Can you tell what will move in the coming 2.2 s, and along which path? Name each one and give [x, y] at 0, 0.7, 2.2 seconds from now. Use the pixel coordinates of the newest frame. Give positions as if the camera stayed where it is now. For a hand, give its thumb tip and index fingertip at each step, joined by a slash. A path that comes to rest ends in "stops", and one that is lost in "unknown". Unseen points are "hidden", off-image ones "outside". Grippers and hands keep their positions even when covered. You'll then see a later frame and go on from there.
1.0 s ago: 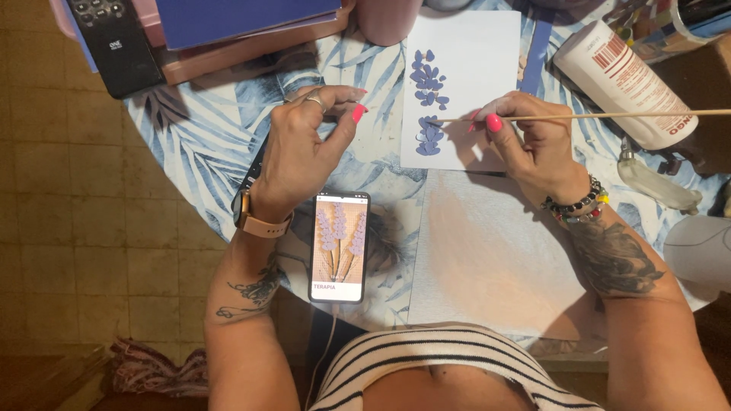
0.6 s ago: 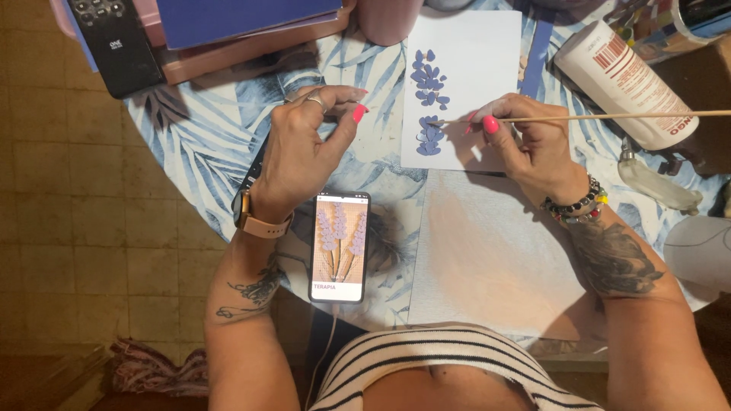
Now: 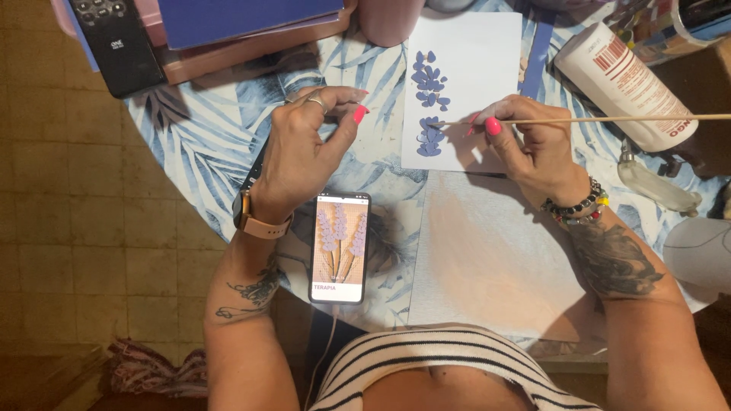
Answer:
long thin wooden skewer: [592, 120] [592, 104] [575, 132]
right hand: [485, 117]/[477, 123] [502, 114]/[493, 128] [476, 130]/[467, 134]

